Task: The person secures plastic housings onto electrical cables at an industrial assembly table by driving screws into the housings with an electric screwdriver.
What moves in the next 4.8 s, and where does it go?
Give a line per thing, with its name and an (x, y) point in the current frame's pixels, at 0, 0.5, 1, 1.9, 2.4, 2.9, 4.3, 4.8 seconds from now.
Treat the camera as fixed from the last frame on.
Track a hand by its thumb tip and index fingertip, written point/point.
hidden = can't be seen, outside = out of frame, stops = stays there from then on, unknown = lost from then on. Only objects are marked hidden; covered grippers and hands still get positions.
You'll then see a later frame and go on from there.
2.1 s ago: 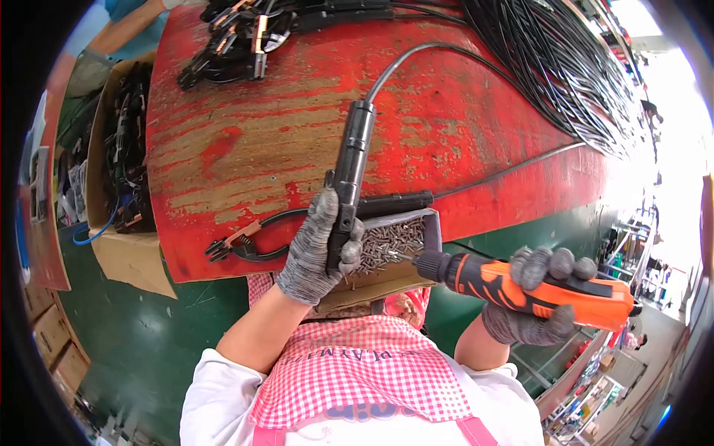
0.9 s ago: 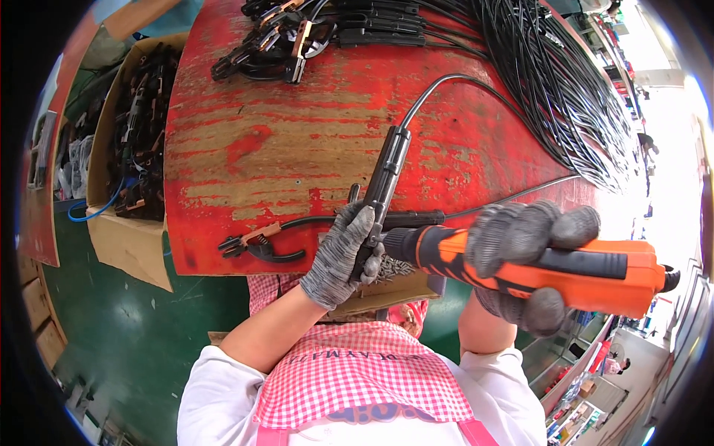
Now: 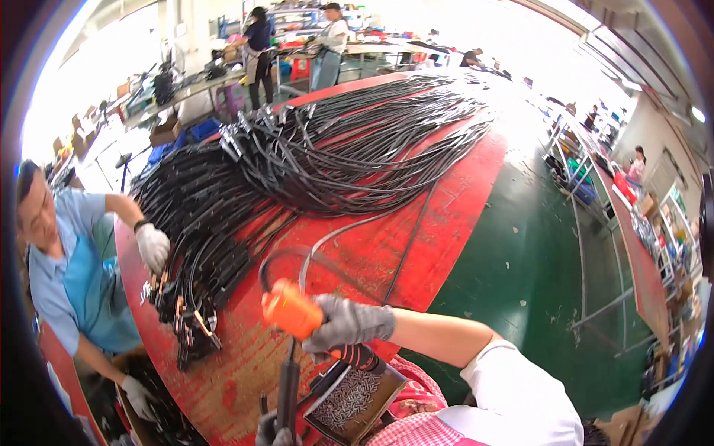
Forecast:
orange electric screwdriver: (318, 329) (268, 250) (335, 251) (390, 343) (390, 336) (387, 333) (396, 352) (389, 356)
cabled clamp with black housing: (288, 396) (239, 308) hidden hidden hidden hidden hidden hidden
cabled clamp with black housing: (304, 383) (304, 383) (312, 383) (268, 325) (325, 316) (330, 335) (301, 373) (305, 373)
left hand: (286, 429)/(278, 413) (223, 431)/(216, 418) (282, 435)/(269, 423) (268, 368)/(270, 371) (333, 333)/(342, 339) (307, 295)/(317, 302) (299, 387)/(311, 382) unknown
right hand: (307, 347)/(299, 335) (242, 232)/(246, 238) (322, 237)/(311, 234) (383, 342)/(362, 339) (395, 329)/(370, 327) (393, 333)/(368, 330) (402, 355)/(393, 326) (387, 365)/(382, 335)

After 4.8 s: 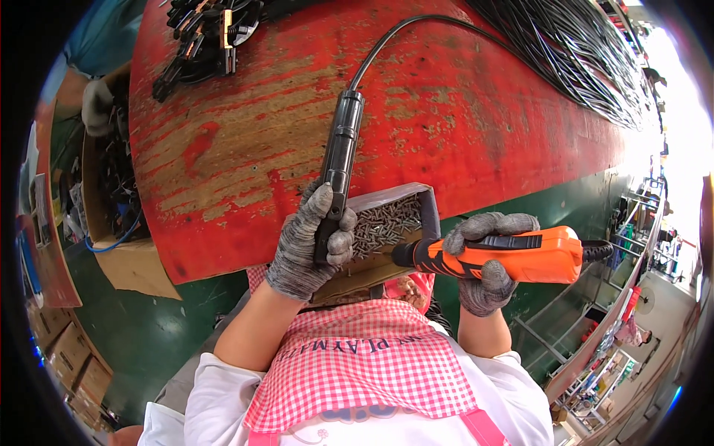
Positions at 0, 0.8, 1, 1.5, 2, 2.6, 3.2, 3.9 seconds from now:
orange electric screwdriver: (496, 256) (533, 269) (524, 245) (516, 235) (503, 227) (498, 224) (467, 220) (581, 195)
right hand: (490, 269)/(506, 218) (620, 321)/(647, 230) (608, 301)/(637, 196) (597, 294)/(626, 174) (589, 284)/(611, 163) (591, 288)/(608, 155) (445, 329)/(494, 155) (504, 279)/(522, 153)

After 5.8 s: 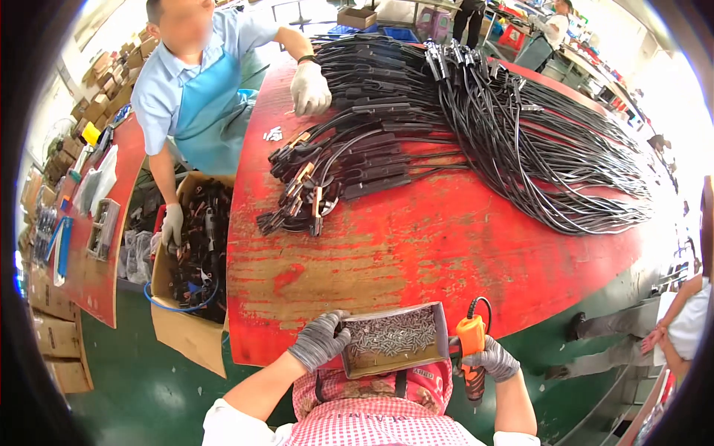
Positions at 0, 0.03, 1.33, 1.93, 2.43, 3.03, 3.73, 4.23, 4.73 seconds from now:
orange electric screwdriver: (472, 355) (471, 353) (416, 311) (431, 328) (456, 351) (456, 351) (452, 352) (448, 349) (443, 352)
bunch of black cabled clamps: (318, 192) (318, 192) (326, 185) (350, 212) (363, 207) stops
left hand: (344, 329)/(341, 313) (343, 328)/(341, 312) (313, 187)/(314, 178) (312, 247)/(312, 215) (295, 201)/(303, 193) (286, 207)/(286, 193) (303, 271)/(295, 248) (343, 294)/(335, 284) (312, 245)/(309, 234)
right hand: (468, 361)/(456, 344) (466, 359)/(454, 342) (418, 289)/(408, 282) (435, 313)/(423, 303) (463, 337)/(449, 323) (467, 333)/(453, 321) (462, 336)/(450, 323) (454, 335)/(443, 319) (450, 329)/(437, 323)

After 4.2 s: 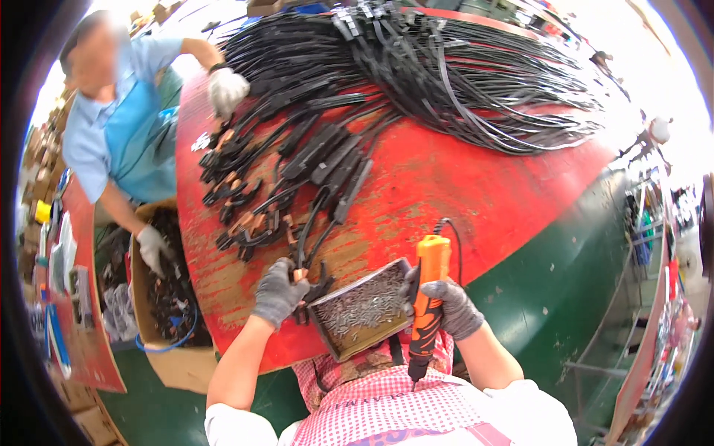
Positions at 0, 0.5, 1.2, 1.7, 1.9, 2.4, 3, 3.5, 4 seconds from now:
orange electric screwdriver: (428, 303) (425, 307) (434, 298) (424, 279) (449, 291) (430, 284) (412, 283) (422, 297) (445, 268)
cabled clamp with black housing: (335, 223) (333, 219) (334, 206) (406, 200) (378, 187) (375, 214) (373, 234) (373, 283) (358, 269)
left hand: (308, 280)/(297, 273) (260, 241)/(254, 232) (287, 277)/(278, 267) (364, 276)/(376, 286) (351, 191)/(361, 203) (376, 209)/(387, 221) (402, 259)/(416, 272) (380, 274)/(405, 289) (363, 291)/(390, 294)
right hand: (428, 287)/(412, 274) (423, 282)/(409, 280) (429, 285)/(416, 283) (408, 305)/(394, 288) (438, 296)/(422, 284) (418, 313)/(413, 307) (401, 314)/(393, 300) (414, 300)/(397, 288) (454, 247)/(433, 240)

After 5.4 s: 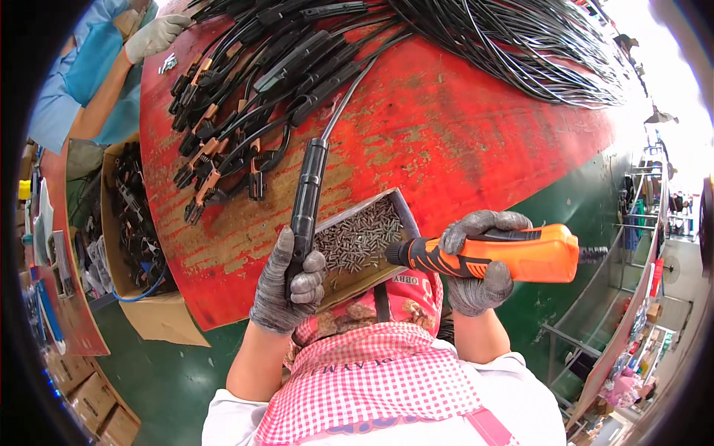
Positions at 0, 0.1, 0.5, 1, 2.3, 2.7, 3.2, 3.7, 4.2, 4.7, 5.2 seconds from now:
orange electric screwdriver: (491, 254) (482, 249) (467, 243) (493, 261) (443, 273) (484, 264) (514, 240) (469, 241) (442, 239) (414, 243) (429, 242)
cabled clamp with black housing: (305, 212) (305, 211) (309, 212) (314, 215) (321, 217) (321, 212) (279, 192) stops
left hand: (280, 230)/(309, 241) (280, 231)/(313, 228) (286, 232)/(313, 226) (288, 231)/(319, 231) (311, 233)/(325, 240) (308, 234)/(317, 230) (230, 183)/(218, 156) (214, 197)/(196, 176) (254, 225)/(233, 202) (266, 254)/(250, 232) (266, 247)/(248, 222)
right hand: (496, 269)/(507, 212) (488, 264)/(497, 207) (463, 254)/(477, 198) (540, 284)/(542, 215) (478, 377)/(456, 229) (519, 303)/(511, 212) (528, 241)/(517, 203) (468, 229)/(454, 212) (430, 243)/(428, 230) (395, 248)/(398, 233) (415, 236)/(413, 219)

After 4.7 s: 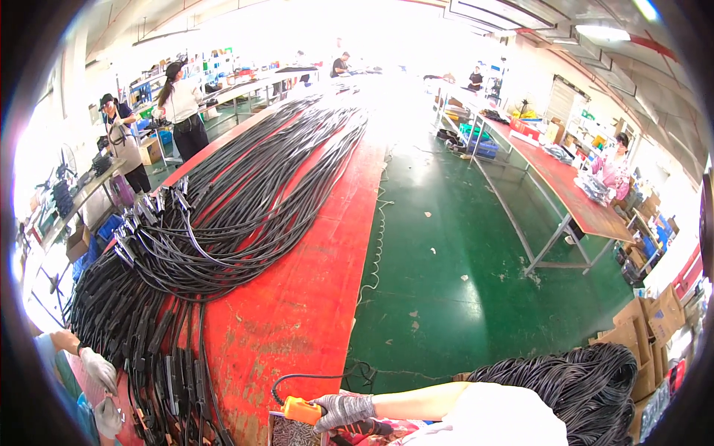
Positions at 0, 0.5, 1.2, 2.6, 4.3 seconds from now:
orange electric screwdriver: (324, 416) (327, 408) (331, 401) (307, 432) (310, 406)
cabled clamp with black housing: hidden hidden (197, 436) (253, 397) outside
left hand: outside outside outside (234, 386)/(259, 373) outside
right hand: (315, 430)/(311, 420) (313, 416)/(306, 407) (320, 405)/(310, 400) outside (297, 402)/(286, 397)

